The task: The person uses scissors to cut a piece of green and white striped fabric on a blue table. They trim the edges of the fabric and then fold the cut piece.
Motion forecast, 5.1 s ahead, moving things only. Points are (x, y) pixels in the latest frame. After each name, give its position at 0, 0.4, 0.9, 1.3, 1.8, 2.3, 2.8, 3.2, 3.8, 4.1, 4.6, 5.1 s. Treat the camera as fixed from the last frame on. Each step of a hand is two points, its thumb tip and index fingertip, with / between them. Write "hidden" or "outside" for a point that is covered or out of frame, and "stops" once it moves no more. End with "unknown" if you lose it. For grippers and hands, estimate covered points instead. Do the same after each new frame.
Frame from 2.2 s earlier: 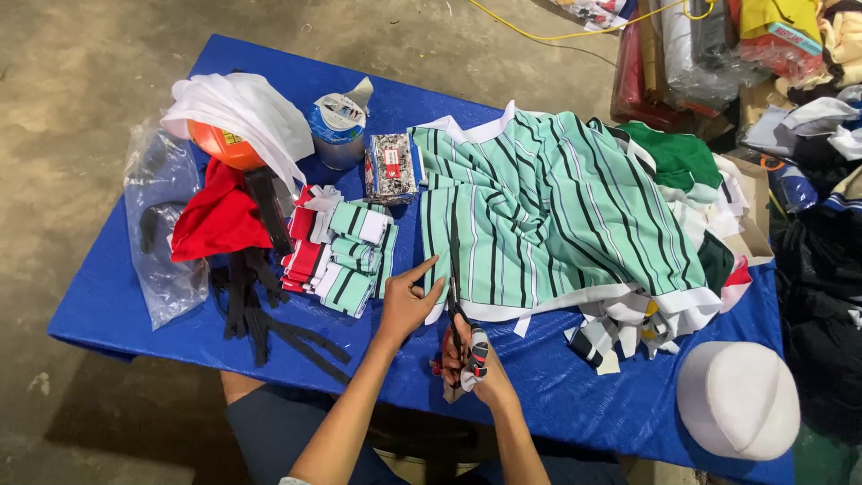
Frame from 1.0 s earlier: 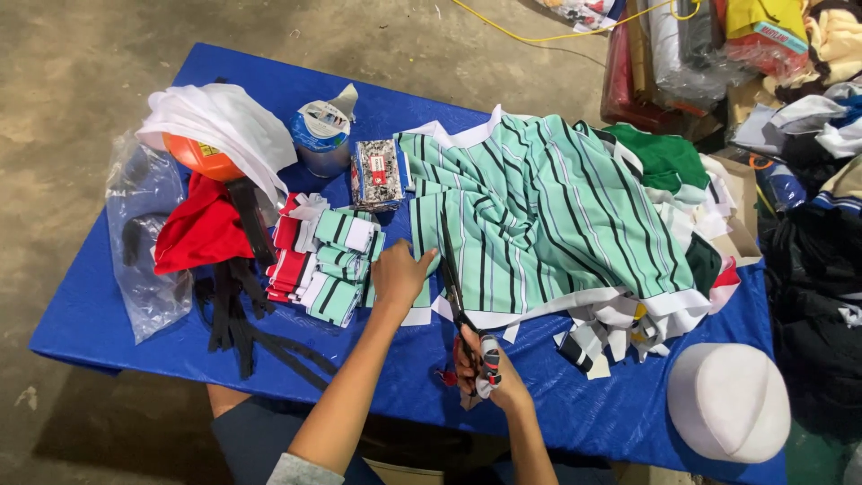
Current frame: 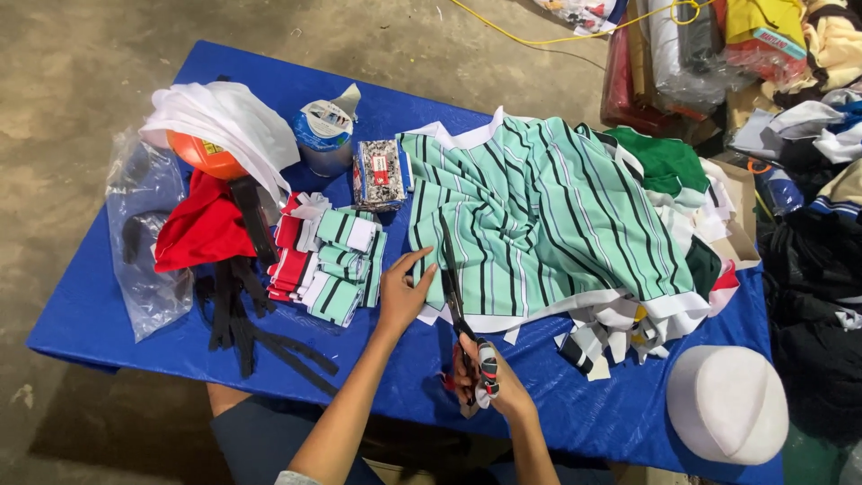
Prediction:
large black scissors with cloth-wrapped handles: (457, 318) (455, 322) (450, 316) (448, 316) (446, 315) (446, 314) (445, 311) (444, 309) (446, 305) stops
right hand: (458, 336)/(465, 376) (459, 342)/(466, 381) (453, 335)/(462, 375) (452, 335)/(463, 373) (451, 337)/(462, 373) (446, 337)/(459, 373) (448, 331)/(458, 369) (444, 331)/(459, 369) (447, 327)/(454, 357) (447, 333)/(450, 351) (441, 332)/(442, 335) (430, 343)/(435, 337)

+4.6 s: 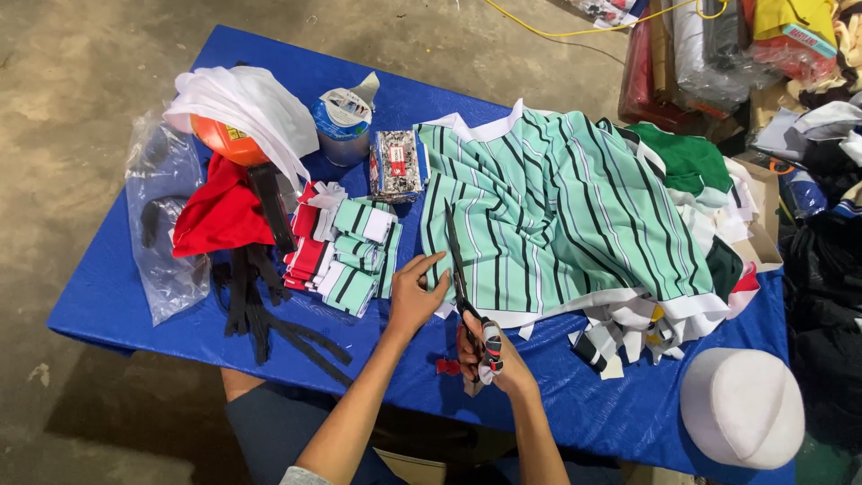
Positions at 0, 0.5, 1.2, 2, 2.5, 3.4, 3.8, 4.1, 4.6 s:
large black scissors with cloth-wrapped handles: (461, 296) (460, 295) (459, 292) (512, 345) (502, 276) (547, 266) (541, 259) stops
left hand: (445, 272)/(448, 253) (444, 273)/(447, 253) (444, 273)/(448, 253) (424, 261)/(427, 243) (471, 296)/(476, 289) (467, 232)/(459, 197) (470, 261)/(448, 226) (425, 285)/(429, 277) (446, 309)/(430, 288)
right hand: (454, 327)/(455, 330) (442, 337)/(448, 332) (451, 330)/(447, 332) (528, 381)/(542, 409) (486, 312)/(484, 290) (519, 295)/(507, 286) (513, 285)/(492, 284) stops

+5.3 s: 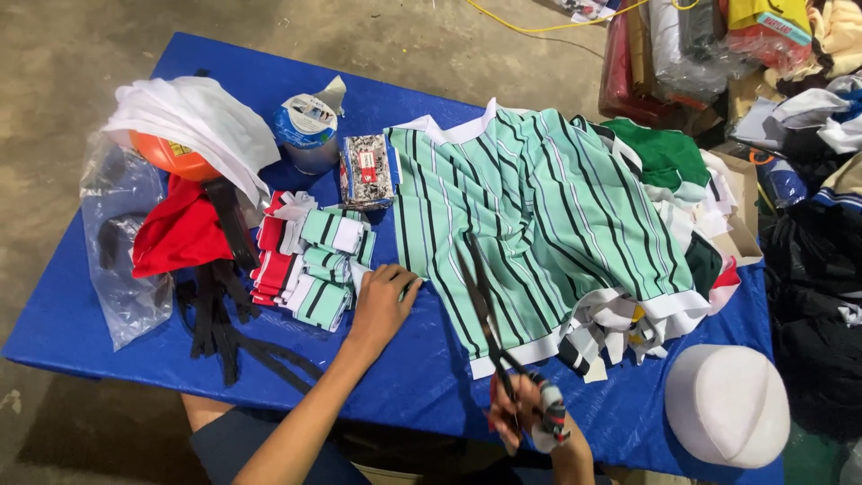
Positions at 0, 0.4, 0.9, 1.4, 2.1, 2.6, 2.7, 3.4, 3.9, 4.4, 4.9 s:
large black scissors with cloth-wrapped handles: (492, 341) (478, 378) (470, 372) (458, 343) (459, 345) (458, 347) (458, 347) (454, 346) stops
right hand: (524, 391)/(513, 413) (499, 409)/(484, 425) (485, 396)/(490, 436) (458, 375)/(465, 415) (460, 379)/(485, 411) (459, 378)/(483, 411) (459, 378)/(483, 411) (458, 381)/(476, 413) (462, 370)/(474, 406) (468, 372)/(477, 401) (467, 370)/(480, 398)

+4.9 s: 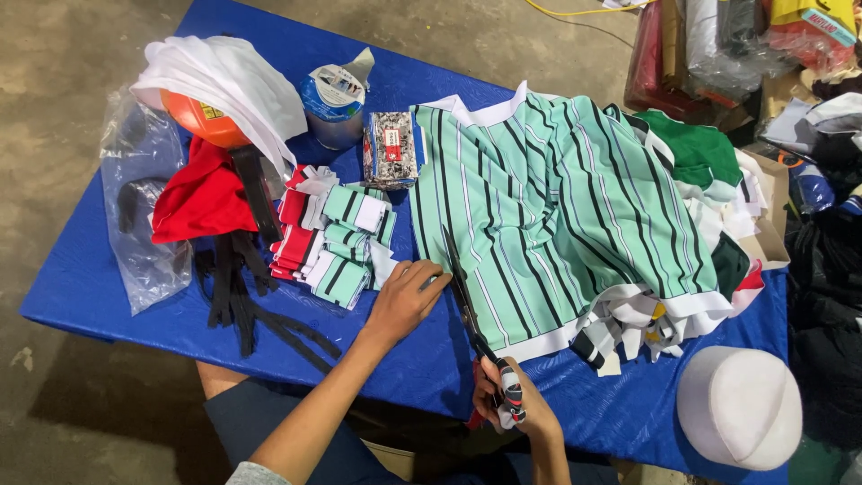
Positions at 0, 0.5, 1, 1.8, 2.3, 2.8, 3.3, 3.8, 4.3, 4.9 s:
left hand: (438, 282)/(448, 275) (438, 282)/(447, 275) (437, 284)/(448, 276) (439, 284)/(448, 278) (439, 284)/(448, 279) (438, 286)/(449, 278) (446, 287)/(439, 274) (428, 262)/(426, 265) (442, 268)/(438, 255) (442, 273)/(438, 252)
right hand: (484, 357)/(495, 385) (478, 353)/(487, 392) (485, 355)/(489, 393) (479, 349)/(485, 390) (474, 347)/(483, 387) (473, 345)/(474, 384) stops

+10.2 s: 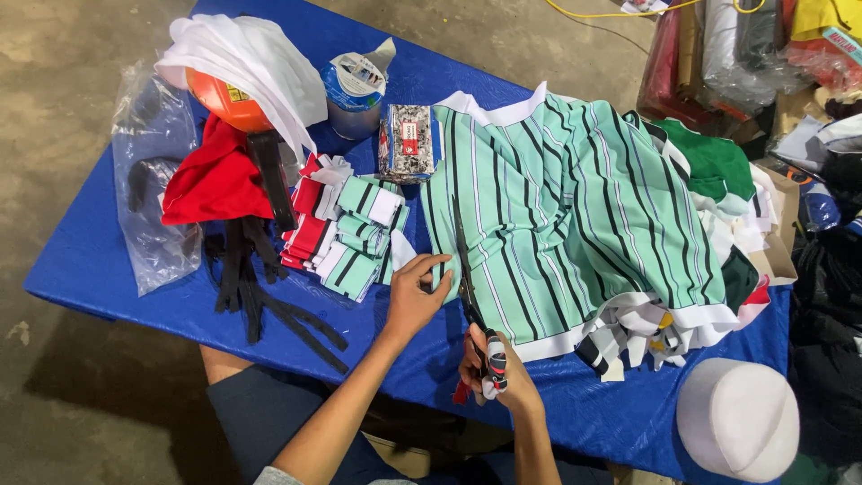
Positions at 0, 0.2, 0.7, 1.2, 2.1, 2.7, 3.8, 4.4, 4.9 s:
large black scissors with cloth-wrapped handles: (469, 295) (469, 294) (468, 291) (468, 289) (466, 282) (467, 280) (485, 306) stops
left hand: (449, 271)/(453, 257) (449, 272)/(453, 257) (449, 273)/(453, 258) (449, 274)/(455, 259) (445, 275)/(454, 261) (445, 274)/(453, 261) (456, 233)/(431, 246) (443, 231)/(431, 226) (449, 232)/(445, 214)
right hand: (473, 327)/(478, 367) (475, 325)/(476, 363) (475, 322)/(474, 361) (468, 316)/(473, 354) (476, 310)/(474, 350) (485, 309)/(472, 348) (507, 338)/(502, 376) (502, 336)/(500, 373) (484, 342)/(507, 374)

